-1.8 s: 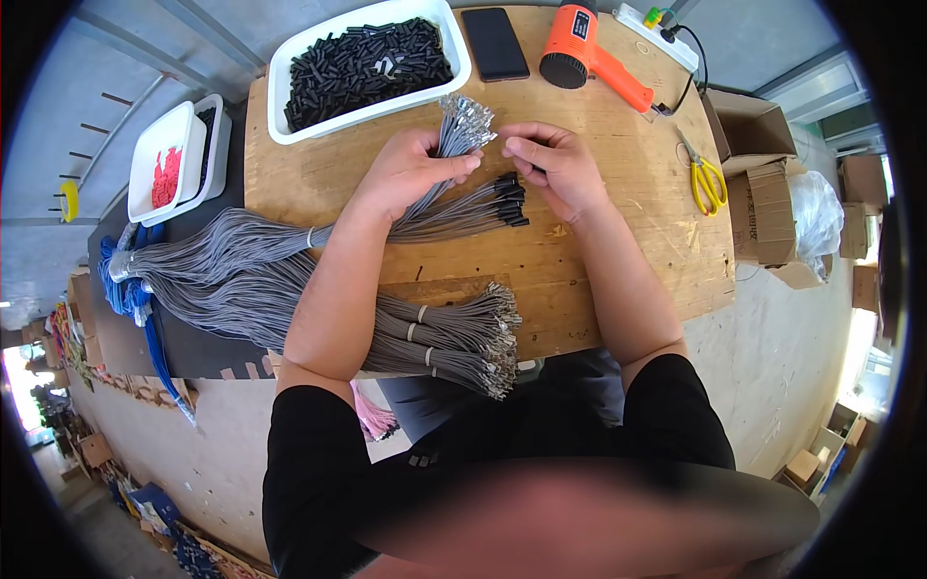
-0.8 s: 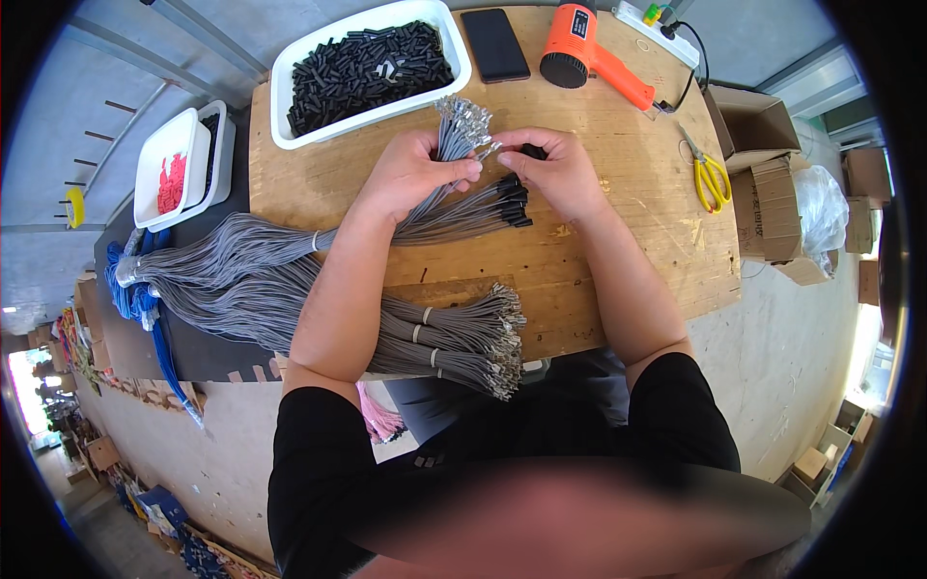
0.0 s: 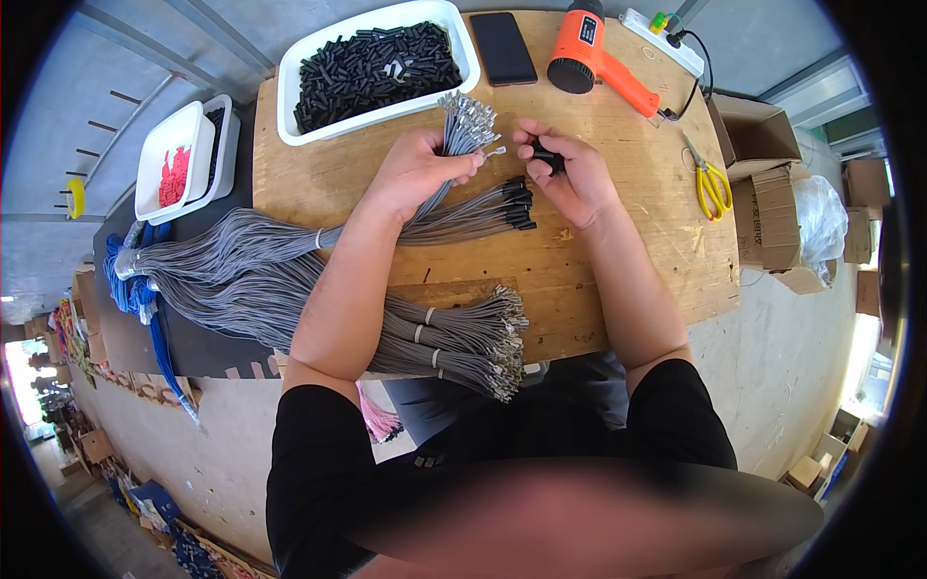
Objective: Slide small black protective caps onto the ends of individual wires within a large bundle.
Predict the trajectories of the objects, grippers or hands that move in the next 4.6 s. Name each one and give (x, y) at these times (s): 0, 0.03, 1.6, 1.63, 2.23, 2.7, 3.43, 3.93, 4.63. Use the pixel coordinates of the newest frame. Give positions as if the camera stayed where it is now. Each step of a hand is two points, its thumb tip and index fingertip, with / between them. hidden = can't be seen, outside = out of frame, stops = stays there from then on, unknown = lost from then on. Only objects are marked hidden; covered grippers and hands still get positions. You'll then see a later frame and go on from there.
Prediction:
handful of black caps: (549, 158) (549, 158) hidden hidden (547, 171) (550, 154) (550, 167) (544, 177) (542, 178)
right hand: (543, 129)/(522, 124) (541, 130)/(522, 125) (518, 153)/(516, 141) (518, 153)/(516, 140) (521, 152)/(521, 140) (520, 154)/(517, 143) (536, 137)/(522, 139) (524, 146)/(514, 150) (516, 147)/(508, 141)

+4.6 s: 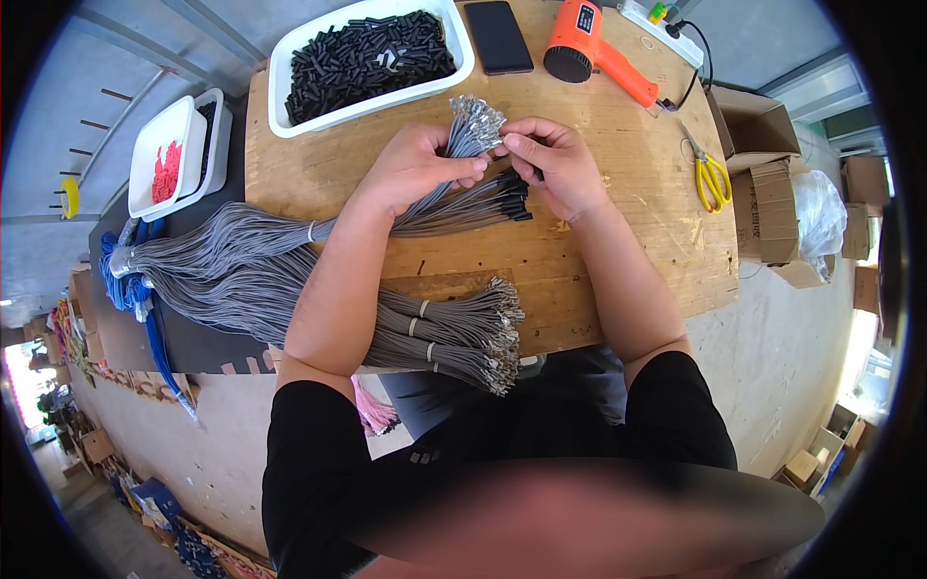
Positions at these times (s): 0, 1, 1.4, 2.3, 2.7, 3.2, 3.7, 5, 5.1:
bundle of grey wires with metal terminals: (466, 142) (455, 132) (457, 133) (452, 130) (457, 132) (462, 136) stops
handful of black caps: (537, 168) (552, 144) (552, 143) (545, 149) (545, 146) (544, 143) (543, 144) (539, 167) (539, 168)
small black cap: hidden hidden (537, 123) (507, 136) (505, 137) (505, 142) (504, 145) stops
right hand: (511, 137)/(502, 131) (551, 117)/(534, 112) (547, 119)/(530, 112) (520, 141)/(515, 128) (518, 140)/(513, 129) (514, 143)/(510, 129) (515, 146)/(510, 135) (520, 135)/(510, 140) (519, 136)/(510, 140)

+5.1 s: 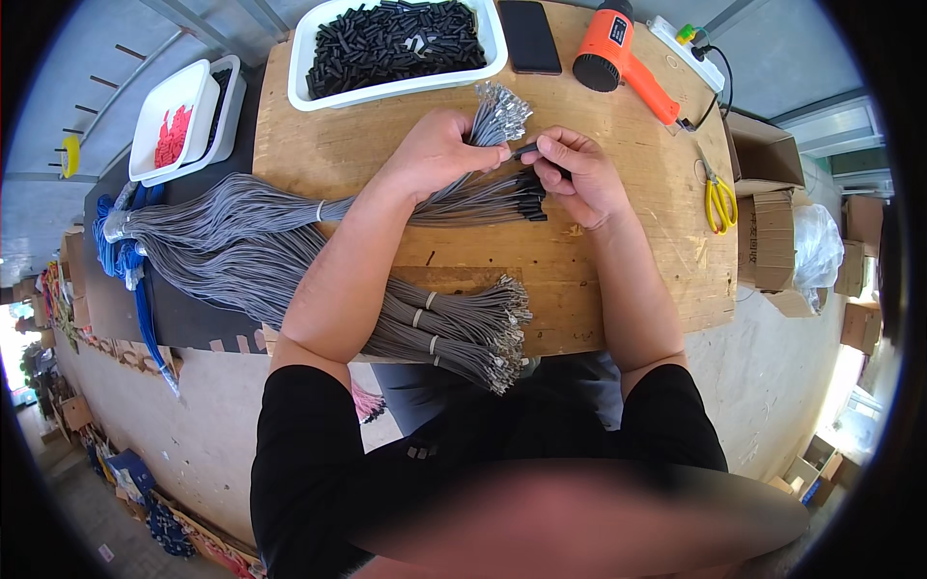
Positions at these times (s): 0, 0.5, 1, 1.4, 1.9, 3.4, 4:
handful of black caps: (561, 171) (557, 157) (554, 144) (555, 143) (568, 163) (570, 144) (572, 144)
right hand: (546, 137)/(535, 140) (548, 135)/(543, 124) (522, 143)/(521, 134) (526, 143)/(520, 130) (556, 130)/(543, 126) (545, 146)/(547, 132) (541, 143)/(543, 131)

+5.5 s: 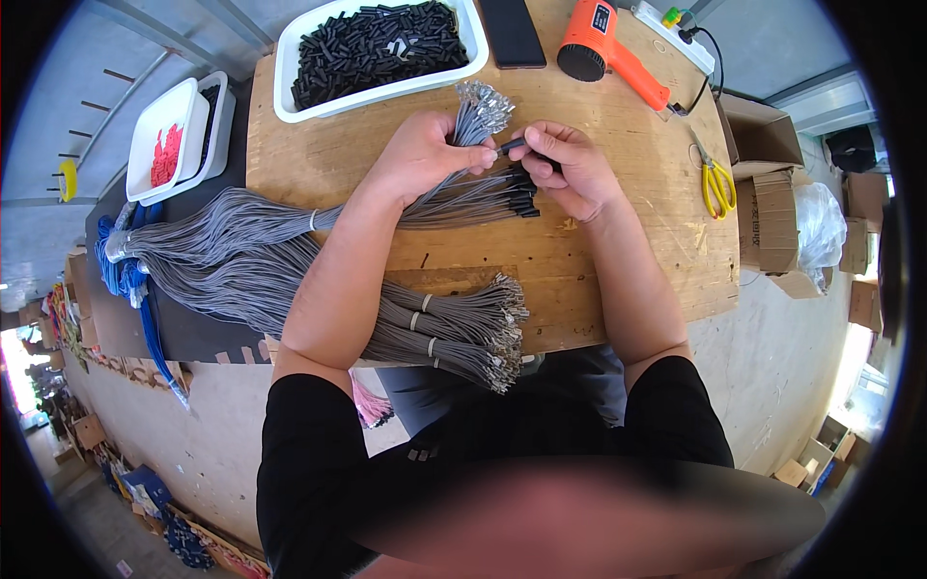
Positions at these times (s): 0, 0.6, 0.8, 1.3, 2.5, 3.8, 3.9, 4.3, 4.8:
handful of black caps: (549, 162) (565, 154) (561, 150) (551, 140) (558, 159) (562, 138) (563, 138) (558, 150) (550, 160)
right hand: (533, 132)/(521, 136) (544, 122)/(532, 118) (528, 129)/(519, 119) (521, 143)/(517, 132) (535, 129)/(529, 122) (531, 130)/(527, 126) (531, 130)/(528, 126) (547, 117)/(533, 124) (535, 126)/(521, 132)

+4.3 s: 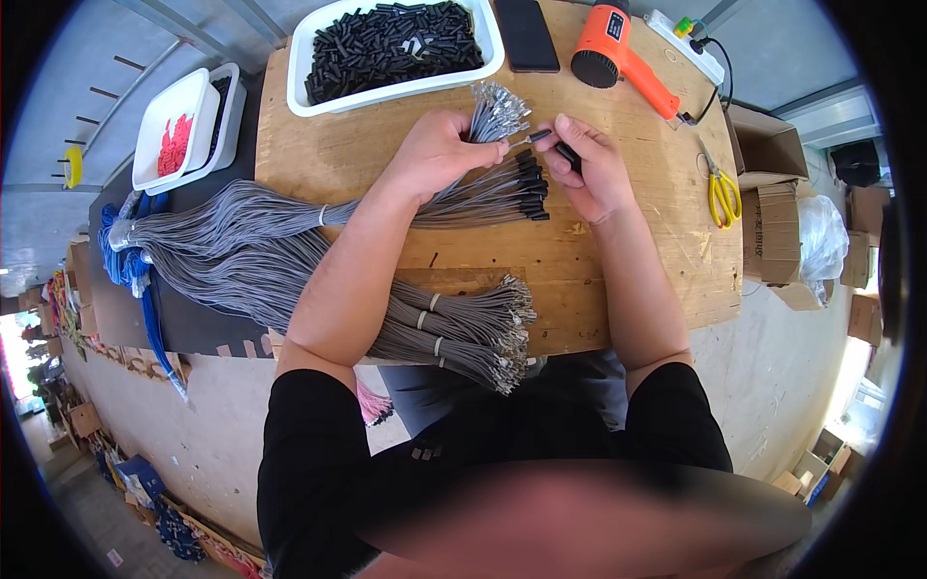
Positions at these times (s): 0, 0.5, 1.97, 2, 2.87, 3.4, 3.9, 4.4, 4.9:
bundle of grey wires with metal terminals: (488, 129) (490, 131) (489, 135) (486, 135) (506, 115) (511, 115) (487, 123) stops
handful of black caps: (569, 155) (562, 164) hidden hidden (596, 148) (591, 150) (567, 160) (565, 158) hidden
left hand: (502, 149)/(493, 155) (504, 151)/(493, 156) (504, 154)/(490, 154) (502, 154)/(488, 154) (518, 144)/(512, 144) (515, 148)/(507, 151) (506, 145)/(499, 148) stops
right hand: (559, 122)/(545, 128) (548, 130)/(533, 135) (535, 139)/(538, 144) (533, 139)/(536, 145) (587, 117)/(571, 112) (569, 126)/(555, 114) (555, 130)/(546, 122) (547, 134)/(540, 129) (545, 133)/(540, 126)

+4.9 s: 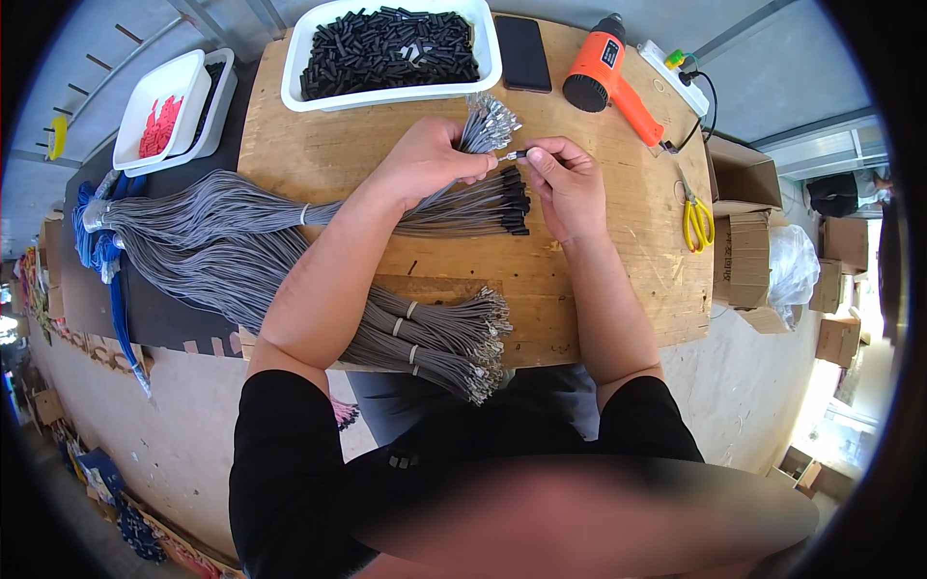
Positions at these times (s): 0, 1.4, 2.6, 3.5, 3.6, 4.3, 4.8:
bundle of grey wires with metal terminals: (479, 139) (479, 140) (472, 142) (467, 141) (468, 141) (454, 142) (451, 135)
left hand: (494, 161)/(484, 166) (493, 161)/(485, 164) (492, 166)/(485, 160) (489, 166)/(483, 159) (486, 164)/(484, 155) (474, 156)/(470, 149) (470, 152)/(468, 147)
right hand: (532, 150)/(528, 143) (545, 140)/(525, 149) (535, 144)/(528, 141) (518, 157)/(514, 163) (515, 158)/(511, 163) (544, 140)/(537, 133) (536, 148)/(532, 133)

